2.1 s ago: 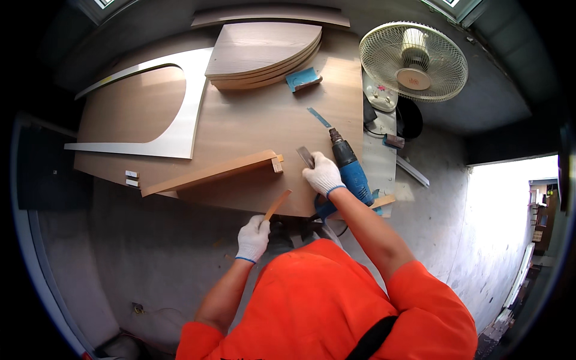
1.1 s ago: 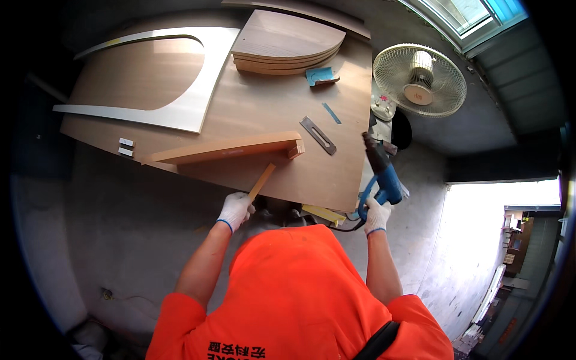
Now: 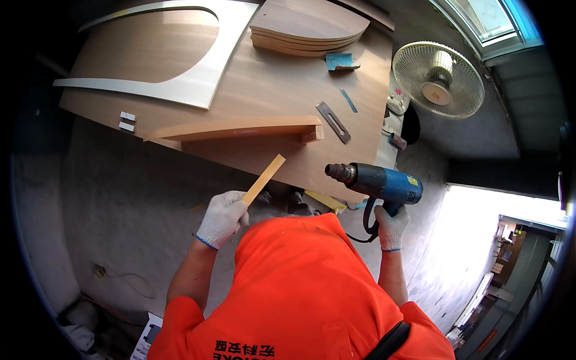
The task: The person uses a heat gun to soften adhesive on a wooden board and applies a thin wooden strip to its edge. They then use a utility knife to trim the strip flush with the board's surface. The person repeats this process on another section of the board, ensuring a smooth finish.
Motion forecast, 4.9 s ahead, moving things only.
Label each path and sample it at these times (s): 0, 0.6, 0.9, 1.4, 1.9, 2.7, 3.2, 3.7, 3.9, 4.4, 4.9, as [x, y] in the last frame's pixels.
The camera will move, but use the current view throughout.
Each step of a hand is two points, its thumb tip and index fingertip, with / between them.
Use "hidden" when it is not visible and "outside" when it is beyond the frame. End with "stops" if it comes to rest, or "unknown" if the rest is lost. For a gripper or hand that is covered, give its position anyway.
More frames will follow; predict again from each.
thin wooden edge strip: [263, 180] [280, 180] [285, 184] [294, 181] [299, 175] [306, 168] [306, 176] [305, 177] [304, 179] [309, 176] [308, 174]
blue heat gun: [380, 183] [388, 172] [382, 147] [378, 124] stops
flat slotted metal blade: [333, 122] [333, 122] [333, 122] [332, 121] [351, 151] [354, 166] [331, 174] stops
left hand: [242, 205]/[252, 200] [256, 205]/[265, 198] [261, 209]/[272, 203] [276, 198]/[281, 199] [284, 183]/[282, 193] [292, 180]/[294, 168] [295, 189]/[295, 179] [296, 189]/[296, 180] [296, 190]/[296, 180] [306, 181]/[302, 183] [305, 180]/[302, 183]
right hand: [379, 205]/[385, 202] [379, 199]/[376, 199] [375, 168]/[374, 173] [339, 139]/[345, 131] [356, 156]/[357, 156] [343, 170]/[343, 161] [320, 178]/[319, 170] [314, 177]/[313, 172] stops

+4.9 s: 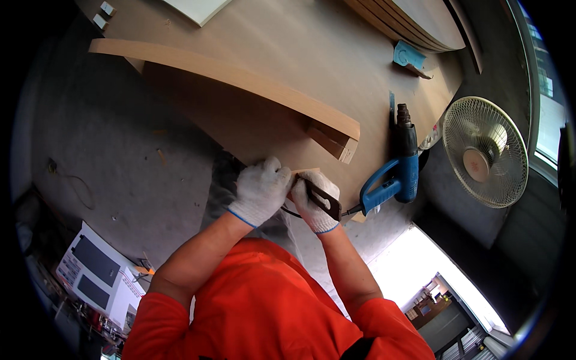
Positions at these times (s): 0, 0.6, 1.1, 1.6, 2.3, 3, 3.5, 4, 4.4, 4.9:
thin wooden edge strip: [294, 173] [297, 175] [308, 260] [318, 288] [316, 303] [299, 241] [268, 233] [321, 201] [319, 165] [317, 159]
flat slotted metal blade: [320, 198] [346, 163] [343, 148] stops
left hand: [287, 178]/[281, 180] [285, 181]/[279, 174] [293, 268]/[297, 264] [299, 295]/[303, 289] [297, 303]/[302, 297] [293, 233]/[277, 233] [272, 214]/[275, 192] [303, 174]/[303, 161] [331, 131]/[338, 110] [328, 132]/[336, 114]
right hand: [298, 180]/[298, 180] [321, 167]/[319, 171] [329, 234]/[310, 252] [351, 268]/[324, 287] [339, 301]/[315, 305] [307, 249]/[315, 256] [276, 229]/[269, 205] [315, 206]/[299, 215] [321, 162]/[302, 174] [314, 165]/[297, 175]

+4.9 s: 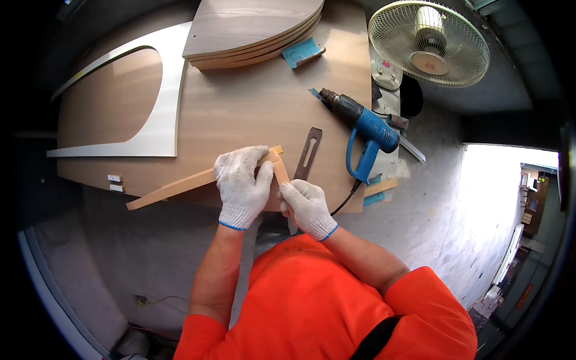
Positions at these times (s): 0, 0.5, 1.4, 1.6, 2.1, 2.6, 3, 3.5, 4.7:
thin wooden edge strip: [284, 180] [284, 180] [270, 214] [271, 222] [273, 210] [277, 210] [287, 247] [291, 266] [298, 274]
flat slotted metal blade: [308, 155] [308, 155] [308, 155] [308, 155] [306, 182] [298, 207] [296, 250] [303, 274] [312, 282]
left hand: [267, 164]/[264, 152] [269, 163]/[263, 151] [269, 215]/[275, 210] [261, 217]/[265, 212] [272, 213]/[276, 212] [277, 212]/[280, 215] [287, 250]/[290, 249] [289, 269]/[293, 270] [298, 277]/[302, 278]
right hand: [283, 184]/[280, 197] [282, 181]/[279, 194] [283, 225]/[281, 224] [290, 205]/[290, 202] [311, 196]/[303, 179] [304, 214]/[299, 205] [306, 255]/[292, 242] [306, 274]/[290, 263] [317, 281]/[296, 268]

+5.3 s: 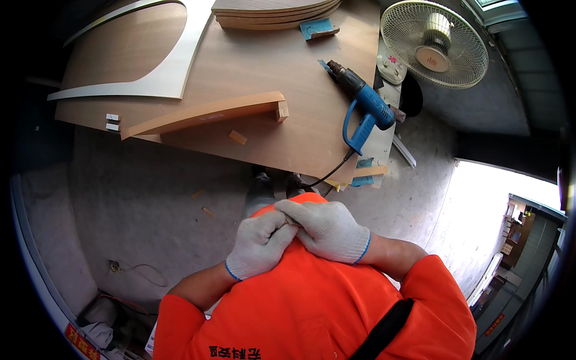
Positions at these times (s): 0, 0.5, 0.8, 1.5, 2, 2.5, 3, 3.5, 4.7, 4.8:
thin wooden edge strip: [288, 224] [288, 220] [288, 213] [297, 227] [300, 227] [300, 224] [300, 224] [287, 210] [268, 165] [267, 162]
flat slotted metal blade: [295, 222] [300, 219] [310, 223] [339, 225] [344, 228] [344, 221] [340, 219] [319, 205] [317, 107] [314, 100]
left hand: [289, 225]/[289, 232] [291, 223]/[290, 230] [288, 222]/[289, 228] [295, 230]/[293, 232] [297, 232]/[296, 233] [297, 231]/[296, 232] [294, 227]/[293, 228] [285, 212]/[283, 203] [261, 177]/[262, 173] [262, 174]/[263, 169]
right hand: [298, 227]/[290, 216] [303, 226]/[292, 212] [315, 225]/[305, 216] [313, 238]/[313, 232] [315, 239]/[316, 233] [311, 224]/[313, 220] [308, 230]/[308, 226] [302, 213]/[295, 201] [306, 109]/[315, 99] [315, 101]/[330, 87]

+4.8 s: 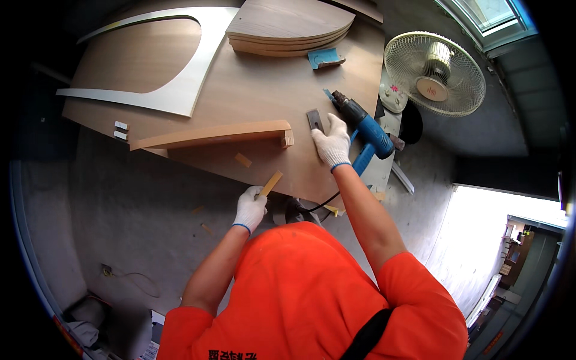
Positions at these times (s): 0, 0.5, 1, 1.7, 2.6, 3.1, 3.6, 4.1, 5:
thin wooden edge strip: [269, 185] [275, 180] stops
blue heat gun: [366, 125] [368, 127] [367, 178] [320, 199] [315, 199] [319, 192] [315, 195] [321, 189] [321, 188]
right hand: [318, 129]/[332, 116] [357, 157]/[367, 159] [372, 202]/[378, 200] [335, 223]/[338, 215] [332, 220]/[336, 211] [332, 214]/[339, 206] [331, 217]/[336, 210] [333, 213]/[339, 205] [334, 213]/[339, 205]

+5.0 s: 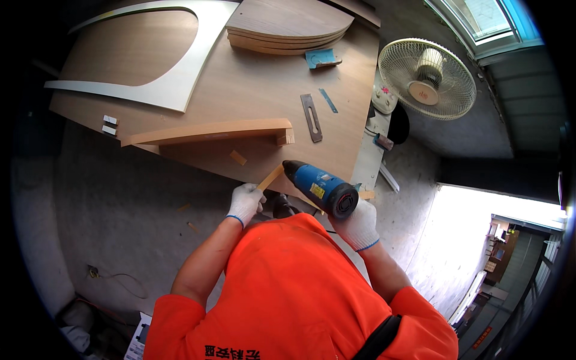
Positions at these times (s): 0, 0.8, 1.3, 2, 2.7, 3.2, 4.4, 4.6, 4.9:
blue heat gun: [318, 186] [311, 198] [317, 189] [317, 190] [313, 195] [313, 194] [318, 186] [310, 199] [312, 194]

